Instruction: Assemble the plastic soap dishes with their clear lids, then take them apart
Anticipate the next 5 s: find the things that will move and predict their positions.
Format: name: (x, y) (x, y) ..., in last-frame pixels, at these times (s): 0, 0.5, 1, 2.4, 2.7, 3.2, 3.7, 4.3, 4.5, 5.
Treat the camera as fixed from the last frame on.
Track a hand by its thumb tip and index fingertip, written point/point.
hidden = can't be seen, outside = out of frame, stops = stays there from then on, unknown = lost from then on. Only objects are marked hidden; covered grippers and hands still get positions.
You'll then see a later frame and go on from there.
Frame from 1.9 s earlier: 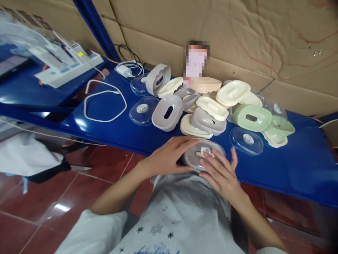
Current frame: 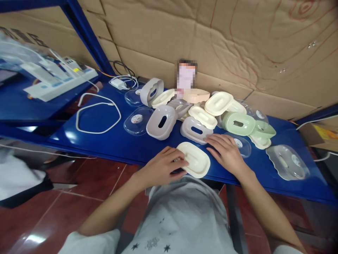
gray slotted soap dish body: (196, 131) (199, 140) (195, 158) (196, 162) (198, 160) (225, 153) (297, 143) (300, 144) stops
clear lid with sticker: (239, 145) (239, 145) (239, 145) (196, 158) (198, 158) (226, 150) (297, 141) (301, 142) stops
green slotted soap dish body: (239, 123) (239, 123) (239, 123) (239, 123) (239, 123) (239, 123) (239, 123) (240, 130) (233, 135) (252, 143)
cream soap dish tray: (219, 103) (219, 103) (219, 103) (219, 103) (219, 103) (219, 103) (219, 103) (219, 103) (219, 103) (214, 114)
left hand: (186, 171)/(188, 167) (187, 169)/(195, 153) (188, 172)/(195, 158) (189, 177)/(193, 147) (189, 174)/(193, 146) (188, 172)/(192, 145) (187, 166)/(192, 155) (187, 166)/(191, 157) (186, 166)/(192, 153) (213, 128)/(211, 127)
right hand: (210, 148)/(205, 141) (207, 159)/(202, 148) (198, 178)/(194, 166) (199, 175)/(197, 162) (199, 175)/(200, 162) (228, 166)/(244, 154) (299, 144)/(309, 144) (231, 143)/(230, 134) (232, 147)/(230, 138) (239, 153)/(239, 145)

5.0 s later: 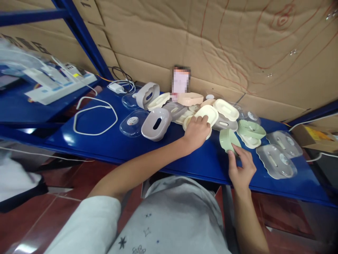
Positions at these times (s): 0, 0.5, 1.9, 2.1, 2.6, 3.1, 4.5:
green slotted soap dish body: (230, 140) (226, 148) (197, 161) (197, 162) (196, 165) (209, 163) (275, 121)
cream soap dish tray: (206, 116) (205, 161) hidden hidden hidden hidden hidden
clear lid with sticker: hidden (253, 116) hidden (253, 114) (196, 162) (209, 160) (276, 119)
left hand: (206, 129)/(205, 128) (189, 168)/(192, 168) (187, 175)/(187, 166) (187, 175)/(189, 157) (190, 179)/(189, 148) (188, 176)/(190, 150) (187, 174)/(192, 167)
right hand: (230, 153)/(231, 146) (226, 163)/(226, 155) unknown

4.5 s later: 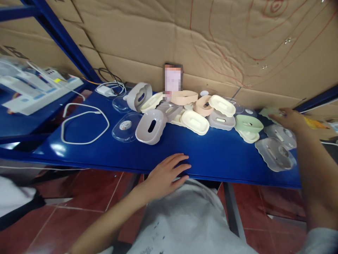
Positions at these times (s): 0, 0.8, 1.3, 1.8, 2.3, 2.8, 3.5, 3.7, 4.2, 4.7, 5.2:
green slotted soap dish body: (271, 114) (265, 115) (266, 118) stops
clear lid with sticker: (273, 111) (266, 113) (267, 116) stops
gray slotted soap dish body: (221, 120) (221, 120) (219, 120) (221, 120) (214, 148) (219, 141) (194, 139) (194, 157) stops
cream soap dish tray: (195, 122) (195, 122) (195, 122) (195, 122) (195, 122) (195, 122) (187, 149) hidden hidden hidden hidden
clear lid with sticker: (126, 127) (126, 127) (126, 127) (126, 127) (126, 127) (126, 127) (126, 127) (126, 127) (126, 127) (128, 126) (194, 154)
gray slotted soap dish body: (151, 126) (151, 126) (151, 126) (151, 126) (152, 126) (156, 135) stops
left hand: (186, 176)/(191, 168) (187, 176)/(191, 168) (187, 177)/(190, 168) (188, 177)/(191, 169) (162, 149)/(159, 135) (155, 151)/(161, 143) (176, 168)/(182, 160) (184, 175)/(188, 164) (169, 161)/(173, 152) (131, 140)/(125, 127) (185, 171)/(191, 157)
right hand: (269, 114)/(280, 110) (261, 116)/(274, 111) (219, 129)/(219, 120) (224, 126)/(221, 120) (214, 161)/(210, 151) (217, 152)/(214, 139) (193, 152)/(188, 141) (196, 175)/(188, 162) (207, 173)/(201, 161) (204, 171)/(202, 155) (206, 171)/(206, 153)

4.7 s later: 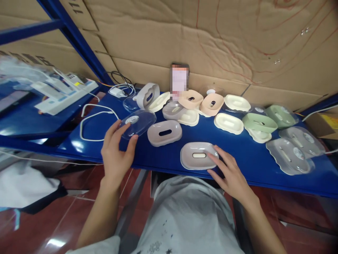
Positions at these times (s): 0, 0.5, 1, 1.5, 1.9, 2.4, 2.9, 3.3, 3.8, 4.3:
gray slotted soap dish body: (199, 156) (201, 155) (201, 156) (239, 146) (311, 123) (304, 121) stops
clear lid with sticker: (137, 123) (200, 151) (200, 153) (239, 142) (312, 121) (305, 118) stops
green slotted soap dish body: (259, 123) (259, 123) (259, 123) (259, 123) (259, 123) (259, 123) (258, 122) (243, 124) (234, 131) (234, 142)
cream soap dish tray: (259, 136) (259, 136) (259, 136) (259, 136) (259, 136) (259, 136) (259, 136) (242, 137) (225, 138) hidden
left hand: (139, 137)/(134, 125) (191, 168)/(196, 155) (192, 170)/(196, 156) (190, 170)/(195, 151) (190, 167)/(194, 158) (190, 168)/(194, 161) (190, 168)/(194, 161) (191, 169)/(194, 163) (198, 182)/(203, 157) (198, 181)/(202, 158)
right hand: (211, 169)/(208, 153) (212, 169)/(212, 151) (212, 170)/(215, 153) (242, 161)/(262, 143) (301, 130)/(332, 123) (289, 129)/(325, 120) (262, 128)/(264, 120) (235, 132)/(231, 123) (228, 135)/(230, 126) (228, 152)/(224, 141)

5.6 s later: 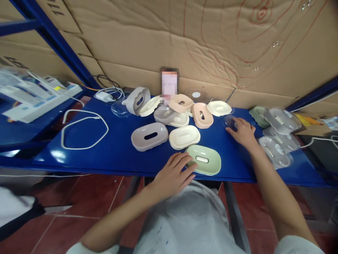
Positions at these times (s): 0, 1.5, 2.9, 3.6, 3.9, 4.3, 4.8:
green slotted soap dish body: (203, 159) (219, 150) (247, 118) stops
clear lid with sticker: (231, 123) (219, 147) (248, 116) stops
peach slotted soap dish body: (202, 115) (202, 115) (202, 115) (211, 144) (213, 145) (214, 145) (199, 155)
cream soap dish tray: (219, 108) (219, 108) (208, 148) (211, 157) hidden hidden hidden
left hand: (194, 175)/(197, 166) (189, 170)/(192, 154) (181, 163)/(179, 148) (200, 183)/(202, 162) (205, 170)/(209, 154) (208, 162)/(210, 151) (191, 167)/(192, 161)
right hand: (226, 128)/(231, 118) (220, 159)/(223, 145) (209, 149)/(204, 141) (226, 152)/(219, 144) (223, 156)/(220, 146) (225, 156)/(219, 146) (224, 115)/(224, 115)

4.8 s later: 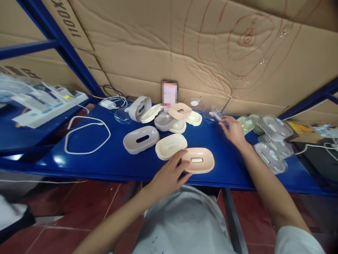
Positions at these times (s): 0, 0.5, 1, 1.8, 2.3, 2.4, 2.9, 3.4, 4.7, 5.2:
gray slotted soap dish body: (275, 128) (275, 128) (275, 128) (275, 128) (275, 128) (275, 128) (275, 128) (276, 127) (264, 127) (264, 127)
clear lid with sticker: (276, 126) (276, 126) (276, 126) (276, 126) (276, 126) (276, 126) (276, 126) (276, 125) (264, 125) (264, 125)
green slotted soap dish body: (245, 125) (245, 125) (245, 125) (245, 125) (241, 124) (239, 121) (235, 119) stops
clear lid with sticker: (246, 123) (246, 123) (246, 123) (246, 123) (242, 121) (240, 119) (236, 117) stops
peach slotted soap dish body: (197, 160) (197, 162) (195, 162) (195, 162) (197, 162) (197, 162) (207, 156) (245, 136) (245, 133) (245, 133)
clear lid with sticker: (215, 115) (220, 150) (197, 160) (196, 160) (198, 160) (199, 160) (209, 154) (246, 134) stops
gray slotted soap dish body: (141, 139) (141, 139) (141, 139) (141, 139) (141, 139) (141, 139) (141, 139) (141, 139) (141, 139) (181, 149)
cream soap dish tray: (171, 146) (171, 146) (171, 146) (171, 146) (171, 146) (171, 146) (171, 146) (171, 146) (177, 150) (188, 162)
left hand: (189, 173)/(190, 166) (189, 174)/(191, 168) (188, 173)/(189, 151) (190, 176)/(191, 154) (188, 175)/(191, 153) (188, 175)/(191, 154) (201, 169)/(205, 153) (238, 143)/(241, 132) (165, 158)/(171, 152) (181, 162)/(186, 157)
right hand: (220, 123)/(221, 123) (226, 155)/(227, 145) (208, 175)/(198, 166) (199, 177)/(190, 168) (230, 134)/(239, 126) (228, 131)/(235, 123) (258, 142)/(257, 133) (272, 131)/(285, 123) (187, 162)/(179, 153) (195, 169)/(193, 152)

